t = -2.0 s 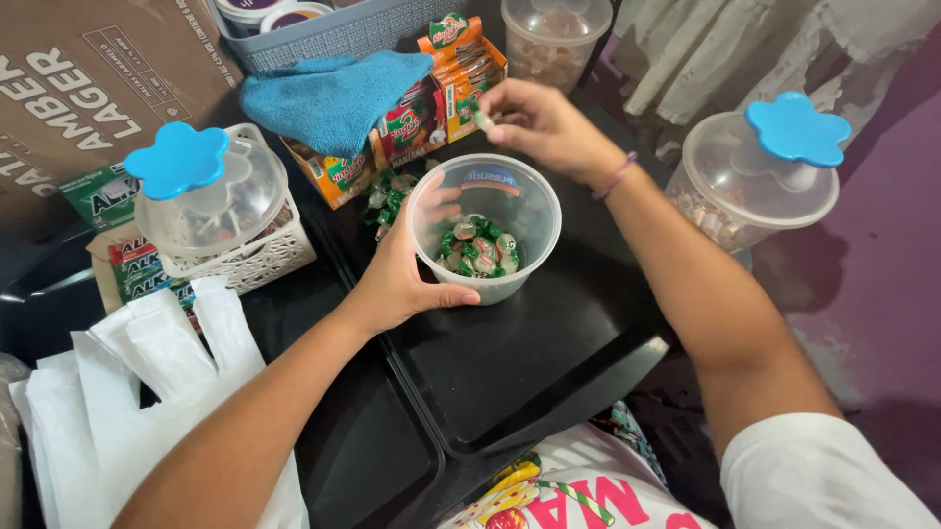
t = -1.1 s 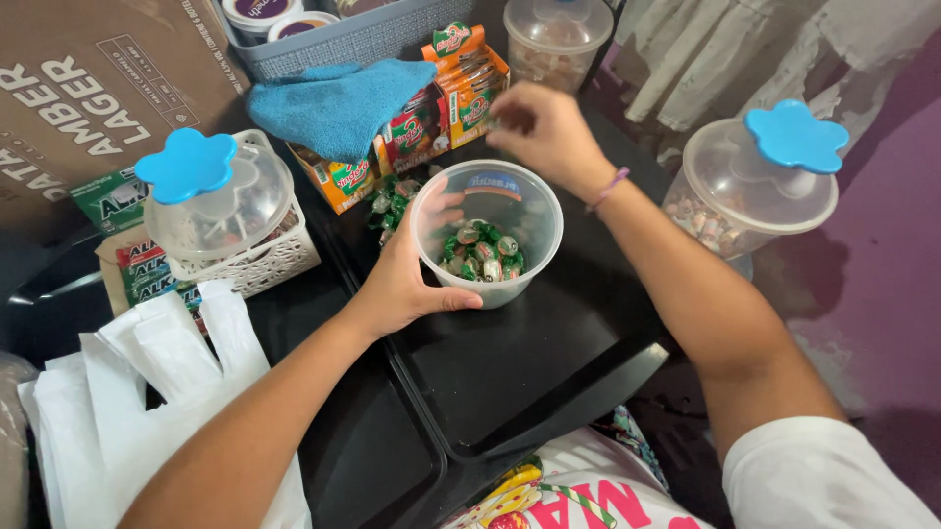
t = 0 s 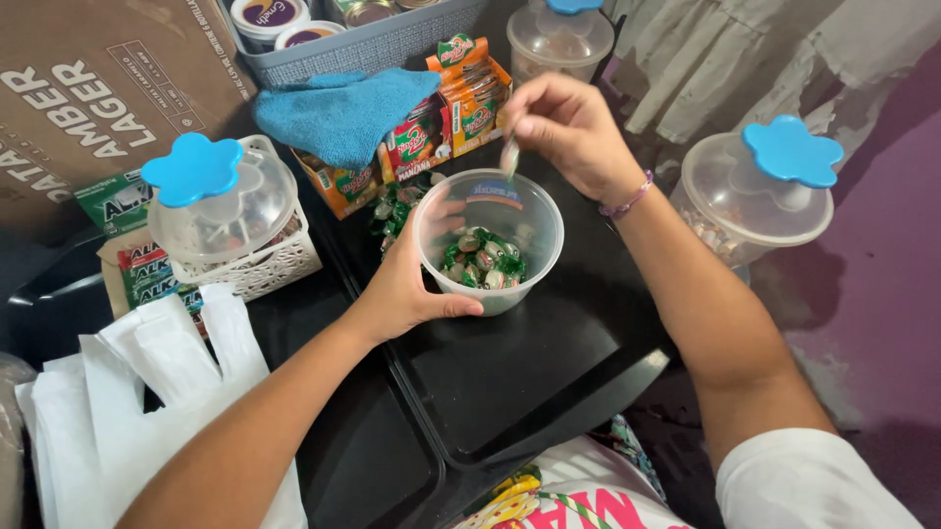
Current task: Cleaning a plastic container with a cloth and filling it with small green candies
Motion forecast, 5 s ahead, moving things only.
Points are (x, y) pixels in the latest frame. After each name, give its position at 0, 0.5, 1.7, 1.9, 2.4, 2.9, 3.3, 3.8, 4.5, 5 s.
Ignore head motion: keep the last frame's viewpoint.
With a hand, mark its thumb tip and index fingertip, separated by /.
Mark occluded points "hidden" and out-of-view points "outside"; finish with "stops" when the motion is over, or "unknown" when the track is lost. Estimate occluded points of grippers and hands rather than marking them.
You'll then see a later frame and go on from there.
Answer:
right hand: (514, 129)/(512, 118) (506, 239)/(510, 224) (494, 224)/(500, 211) (507, 181)/(498, 156) (494, 265)/(466, 215) (506, 162)/(506, 143) (457, 199)/(448, 181) (462, 180)/(462, 174) (446, 234)/(449, 203) (503, 120)/(492, 128)

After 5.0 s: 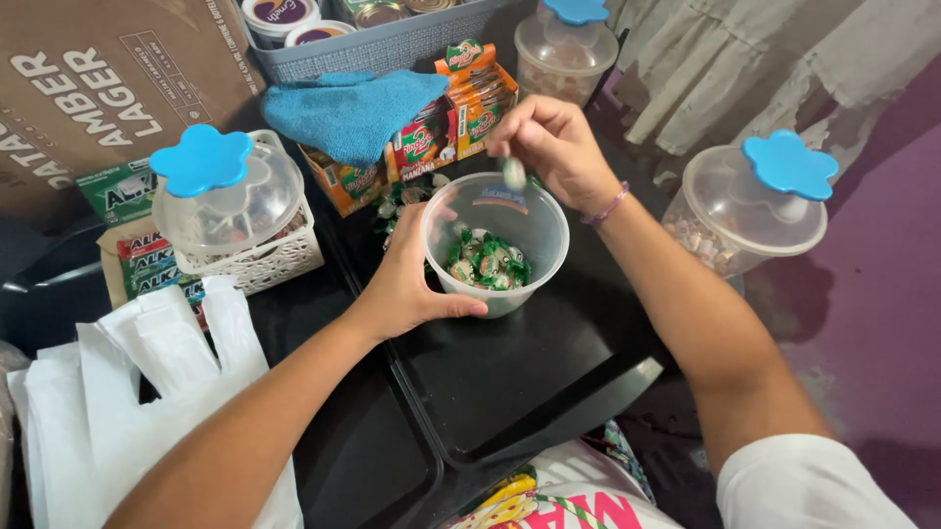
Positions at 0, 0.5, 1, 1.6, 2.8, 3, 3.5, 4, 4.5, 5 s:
clear plastic container: (496, 244) (496, 243) (495, 244) (495, 243) (408, 148) (418, 157) (465, 245) (465, 234) stops
left hand: (488, 319)/(454, 190) (486, 317)/(455, 199) (485, 315)/(454, 200) (484, 308)/(451, 192) (412, 250)/(335, 90) (424, 244)/(350, 96) (436, 318)/(444, 174) (452, 306)/(431, 167) (450, 307)/(433, 186) (450, 308)/(435, 188)
right hand: (516, 123)/(503, 129) (458, 212)/(444, 204) (454, 218)/(454, 195) (480, 188)/(481, 179) (374, 273)/(366, 219) (406, 244)/(405, 201) (461, 177)/(467, 163) (489, 152)/(473, 142) (476, 146)/(486, 148) (489, 135)/(487, 137)

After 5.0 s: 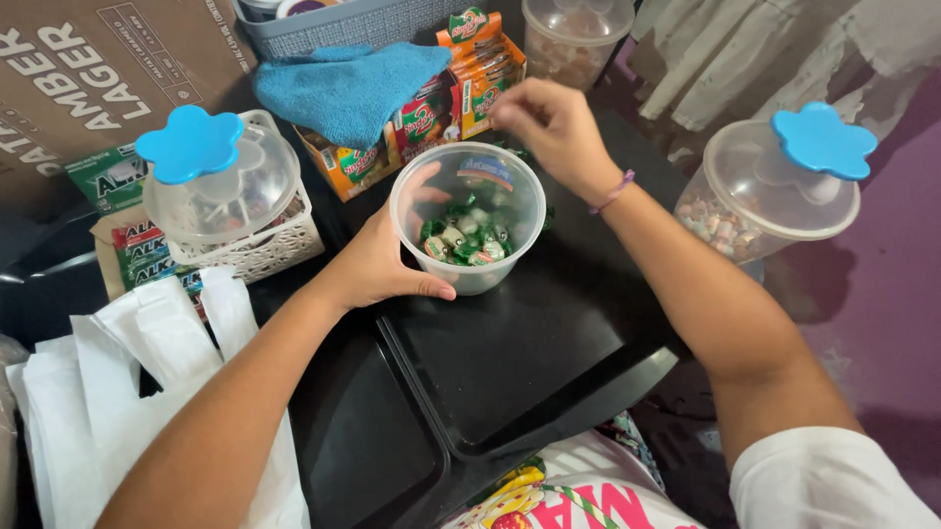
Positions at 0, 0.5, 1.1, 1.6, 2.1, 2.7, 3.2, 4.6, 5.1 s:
right hand: (494, 111)/(491, 113) (462, 180)/(466, 176) (488, 131)/(481, 116) (474, 179)/(479, 168) (493, 108)/(476, 118) (455, 176)/(450, 152) (492, 148)/(481, 145) (498, 125)/(494, 115) (468, 204)/(444, 166)

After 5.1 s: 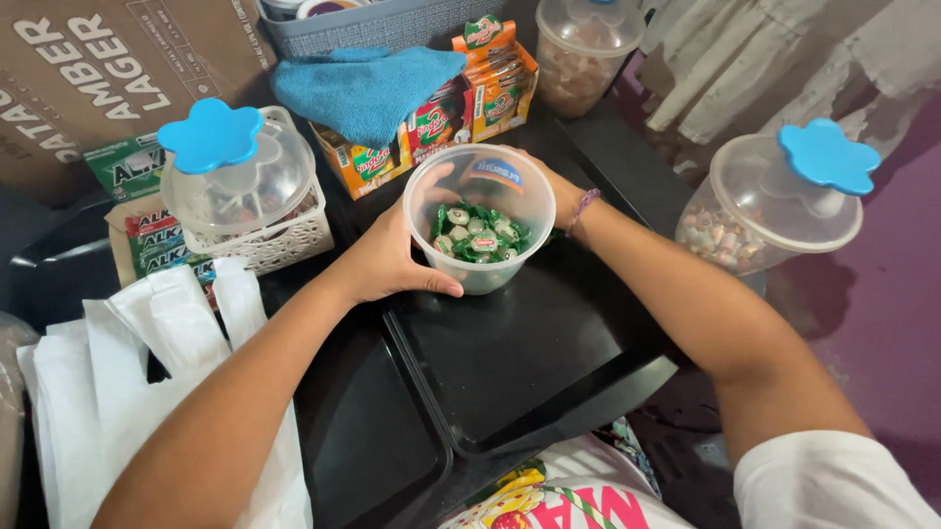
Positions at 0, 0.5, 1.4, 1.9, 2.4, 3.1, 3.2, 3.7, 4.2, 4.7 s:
right hand: (482, 204)/(459, 167) (501, 135)/(499, 127) (515, 122)/(509, 109) (513, 204)/(518, 187) (509, 139)/(502, 140) (508, 141)/(506, 139) (517, 118)/(521, 109) (513, 202)/(516, 188) (517, 135)/(530, 117) (537, 211)/(541, 188)

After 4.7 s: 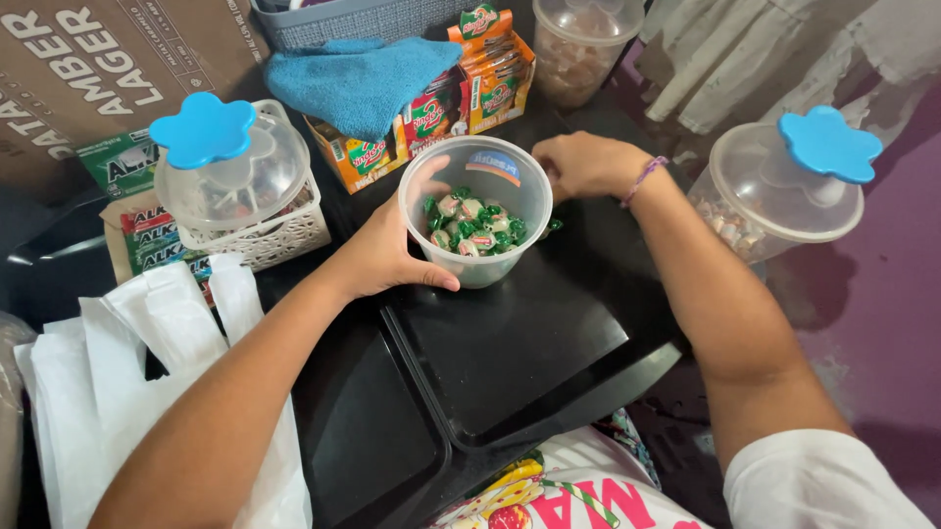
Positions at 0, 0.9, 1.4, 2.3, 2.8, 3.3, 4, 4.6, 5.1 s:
clear plastic container: (475, 210) (438, 169) (453, 166) (475, 188) (476, 187) (475, 187) (475, 188) (526, 160) (534, 162)
left hand: (462, 288)/(444, 153) (441, 246)/(403, 121) (452, 248)/(407, 124) (478, 264)/(423, 147) (479, 263)/(430, 142) (487, 258)/(434, 137) (474, 262)/(437, 142) (380, 160)/(410, 135) (395, 96)/(396, 77)
right hand: (534, 203)/(539, 180) (499, 170)/(492, 155) (506, 207)/(500, 190) (527, 169)/(536, 161) (532, 106)/(527, 102) (541, 241)/(545, 221) (508, 123)/(507, 112) (572, 114)/(538, 104) (573, 112)/(542, 102)

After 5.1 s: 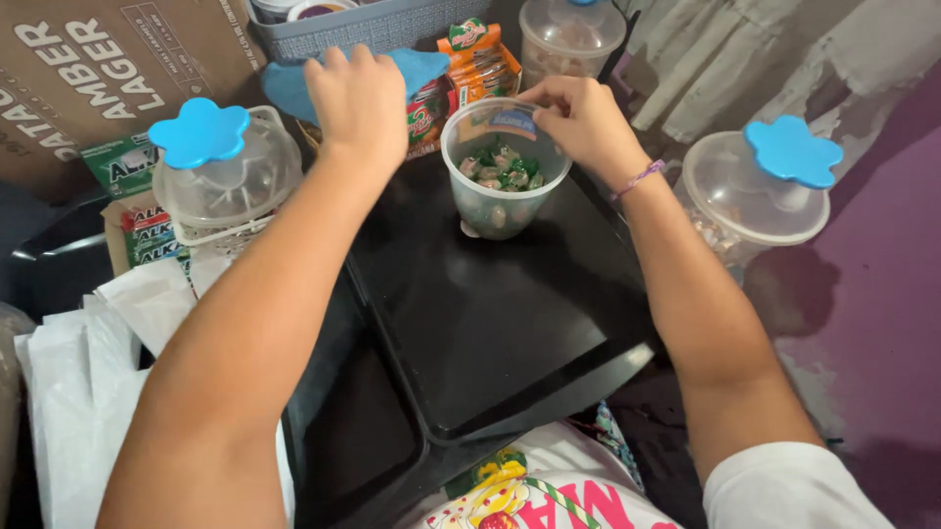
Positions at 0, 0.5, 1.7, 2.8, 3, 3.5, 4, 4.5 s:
clear plastic container: (506, 166) (506, 165) hidden (460, 183) stops
blue cloth: (357, 84) (324, 56) (451, 184) (492, 279) (493, 301) (563, 196) (448, 106) (450, 133)
clear domed lid with blue flower handle: (225, 165) (225, 165) (225, 165) (225, 165) (228, 167) (390, 102) (394, 105) (403, 110)
left hand: (377, 103)/(378, 85) (324, 12)/(323, 12) outside (379, 192)/(360, 170) (270, 160)/(177, 72) (347, 14)/(410, 40) (377, 49)/(415, 35) (376, 63)/(405, 51)
right hand: (544, 119)/(515, 110) (535, 110)/(517, 105) (513, 192)/(536, 85) (536, 288)/(521, 250) (538, 279)/(514, 260) (574, 245)/(608, 165) (427, 159)/(439, 80) (455, 175)/(420, 118)

